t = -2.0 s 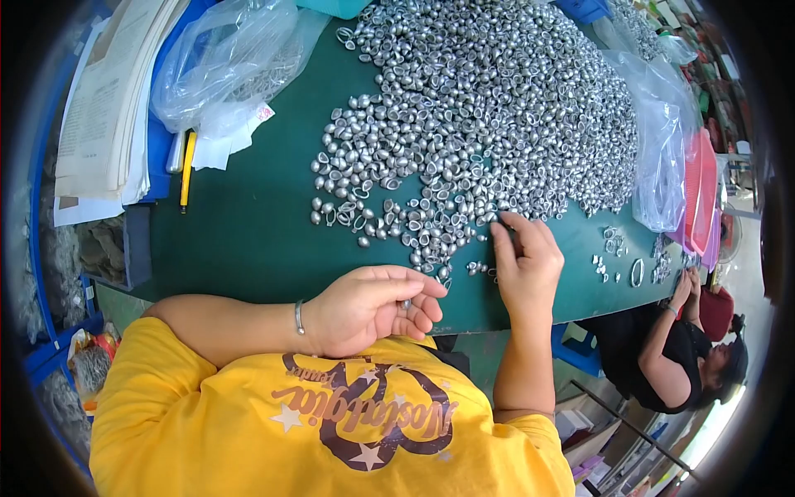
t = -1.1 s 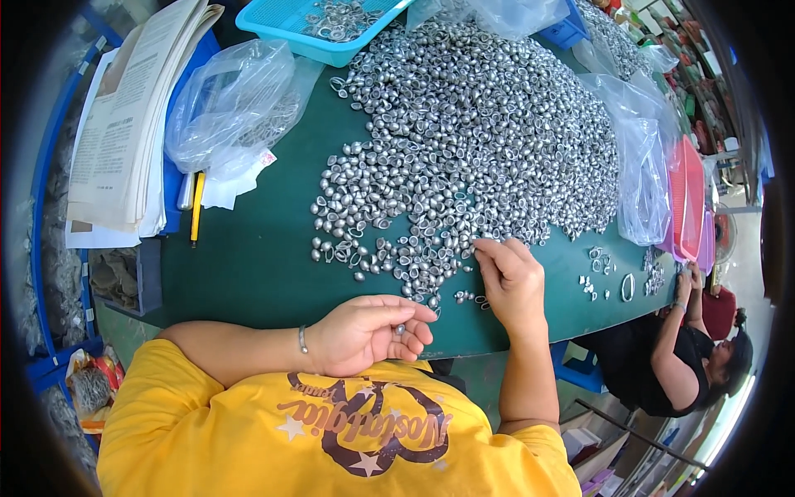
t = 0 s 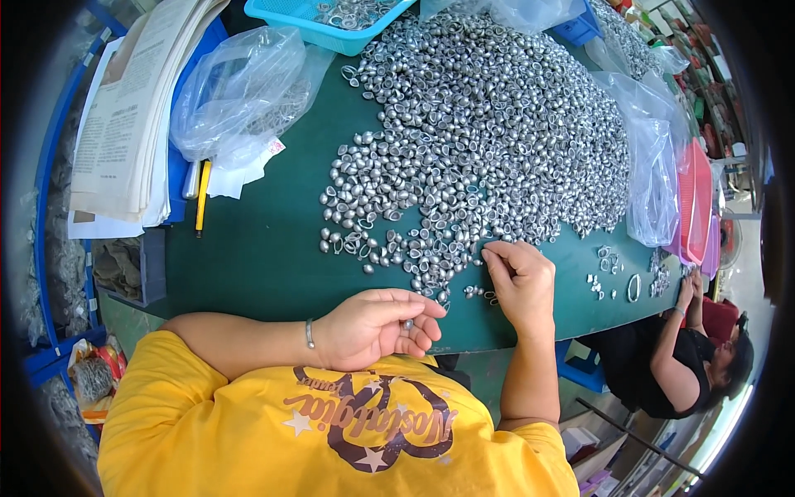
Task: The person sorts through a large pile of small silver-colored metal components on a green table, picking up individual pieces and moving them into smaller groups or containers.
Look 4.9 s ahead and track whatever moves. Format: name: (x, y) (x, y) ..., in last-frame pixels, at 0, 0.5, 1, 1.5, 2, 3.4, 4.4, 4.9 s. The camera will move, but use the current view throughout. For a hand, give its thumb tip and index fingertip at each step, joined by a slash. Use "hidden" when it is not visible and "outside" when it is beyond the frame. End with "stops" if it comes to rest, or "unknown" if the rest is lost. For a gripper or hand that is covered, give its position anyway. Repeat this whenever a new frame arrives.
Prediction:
handful of silver metal caps: hidden (548, 267) (513, 262) (527, 270) (507, 238) (553, 251) (526, 253) (529, 257)
right hand: (489, 252)/(494, 248) (546, 257)/(538, 261) (514, 256)/(516, 252) (533, 265)/(528, 260) (509, 240)/(512, 234) (556, 253)/(555, 248) (540, 245)/(532, 233) (512, 240)/(513, 234)

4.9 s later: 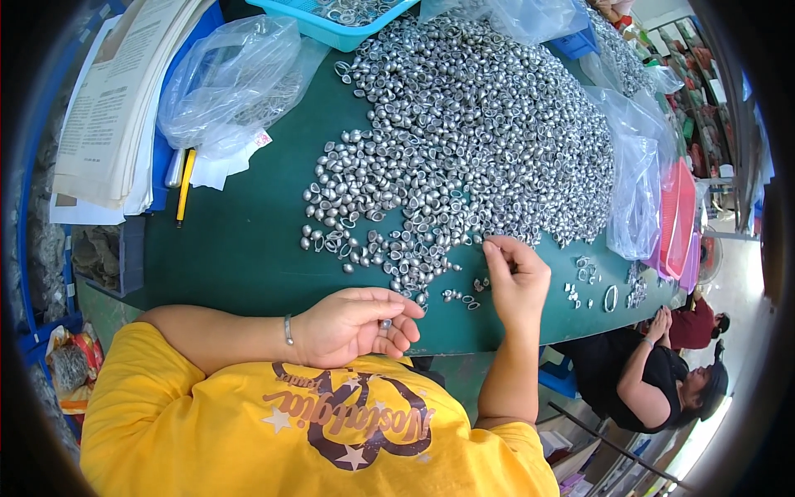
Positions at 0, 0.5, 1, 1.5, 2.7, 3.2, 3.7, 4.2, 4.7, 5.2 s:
handful of silver metal caps: (509, 263) (501, 269) (502, 278) (490, 264) hidden (501, 280) (475, 259) (499, 280) (461, 250) (468, 242)
right hand: (493, 246)/(494, 240) (504, 252)/(500, 242) (511, 252)/(503, 256) (471, 254)/(476, 243) (457, 248)/(461, 241) (514, 257)/(497, 255) (455, 243)/(458, 237) (503, 256)/(494, 266) (443, 242)/(451, 241) (460, 239)/(459, 243)

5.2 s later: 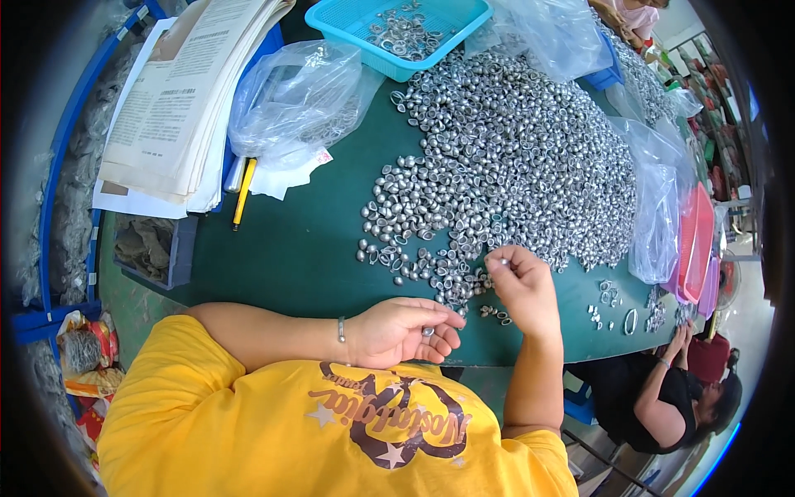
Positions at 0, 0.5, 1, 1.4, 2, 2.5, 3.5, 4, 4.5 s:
handful of silver metal caps: (504, 262) (520, 284) (492, 281) (537, 295) (525, 288) (516, 283) (488, 302) (505, 313) (531, 316)
left hand: (441, 313)/(461, 323) (439, 312)/(458, 324) (441, 313)/(458, 326) (440, 313)/(458, 326) (438, 313)/(459, 325) (439, 312)/(458, 325) (436, 311)/(457, 322) (440, 313)/(459, 325) (446, 331)/(463, 340)
right hand: (497, 260)/(496, 263) (525, 272)/(517, 268) (481, 272)/(484, 269) (541, 290)/(536, 281) (491, 286)/(493, 279) (509, 278)/(503, 278) (478, 298)/(482, 291) (488, 313)/(492, 301) (540, 298)/(523, 313)

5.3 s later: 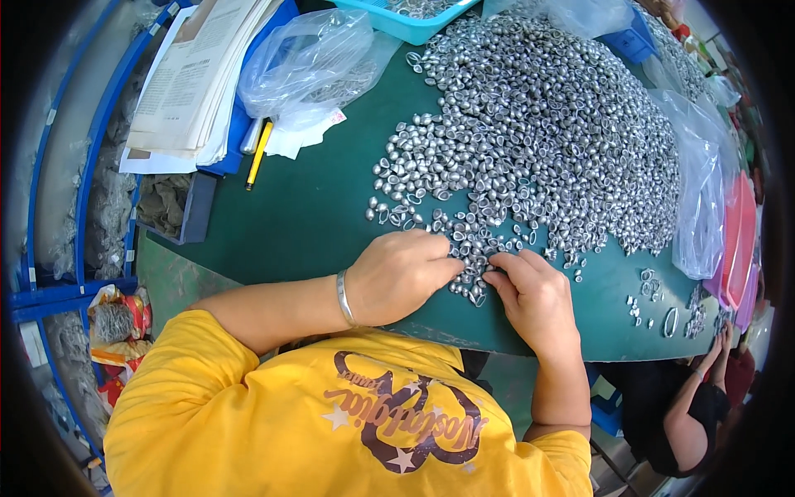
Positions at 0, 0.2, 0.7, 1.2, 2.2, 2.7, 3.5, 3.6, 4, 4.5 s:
handful of silver metal caps: hidden hidden (475, 268) (423, 225) (480, 235) (428, 207) (439, 237) (442, 239) (457, 224) hidden
handful of silver metal caps: (492, 268) (534, 270) (545, 271) (515, 259) (545, 252) (539, 253) (529, 256) (533, 259) (557, 247) (508, 246)
left hand: (449, 276)/(459, 267) (452, 277)/(464, 269) (470, 270)/(479, 261) (450, 247)/(459, 239) (467, 227)/(473, 228) (459, 222)/(462, 217) (474, 254)/(484, 244) (478, 257)/(485, 246) (460, 234)/(472, 228) (467, 245)/(475, 237)
right hand: (498, 271)/(501, 261) (512, 258)/(510, 257) (543, 253)/(538, 247) (497, 257)/(498, 254) (542, 232)/(531, 226) (501, 250)/(501, 243) (498, 256)/(495, 248) (501, 261)/(499, 253) (529, 240)/(531, 239) (504, 247)/(503, 237)

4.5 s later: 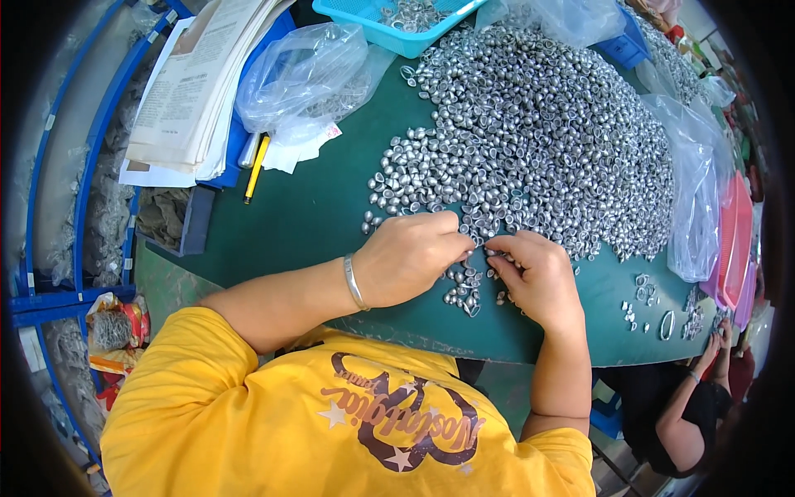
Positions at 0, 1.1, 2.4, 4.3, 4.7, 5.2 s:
handful of silver metal caps: hidden (442, 241) hidden hidden (382, 228) (382, 232)
handful of silver metal caps: (501, 256) (517, 269) hidden (521, 275) (515, 265) (508, 252)
left hand: (460, 256)/(467, 248) (468, 249)/(480, 246) (460, 272)/(464, 264) (447, 258)/(444, 251) (420, 195)/(428, 194) (416, 198)/(426, 199)
right hand: (496, 257)/(495, 247) (510, 245)/(487, 246) (482, 272)/(487, 267) (489, 273)/(486, 265) (457, 250)/(460, 246) (475, 267)/(475, 262)

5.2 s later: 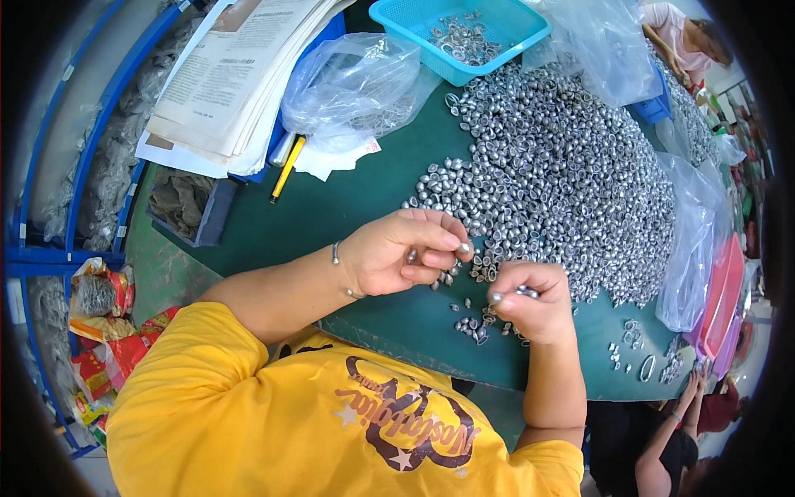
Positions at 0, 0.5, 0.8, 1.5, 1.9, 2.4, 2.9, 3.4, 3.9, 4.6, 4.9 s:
handful of silver metal caps: (414, 257) (432, 256) (442, 255) (467, 253) (411, 260) (422, 224) (441, 260) (428, 216) (453, 231) (433, 255) hidden
handful of silver metal caps: (525, 292) (505, 283) (507, 280) (512, 274) (527, 269) (521, 273) (512, 277) (515, 258) (527, 259) (546, 260) hidden
left hand: (451, 230)/(461, 233) (443, 262)/(442, 251) (446, 270)/(440, 262) (455, 243)/(465, 245) (454, 239)/(464, 238) (458, 237)/(462, 230) (474, 283)/(472, 269) (458, 223)/(456, 217) (483, 240)/(476, 237) (470, 233)/(470, 238) (446, 180)/(448, 205)
right hand: (494, 302)/(494, 296) (484, 269)/(486, 263) (483, 262)/(489, 258) (477, 271)/(478, 263) (504, 267)/(504, 267) (524, 246)/(509, 243) (492, 267)/(483, 267) (497, 244)/(500, 240) (498, 246)/(506, 246) (551, 245)/(541, 231) (533, 237)/(522, 242)

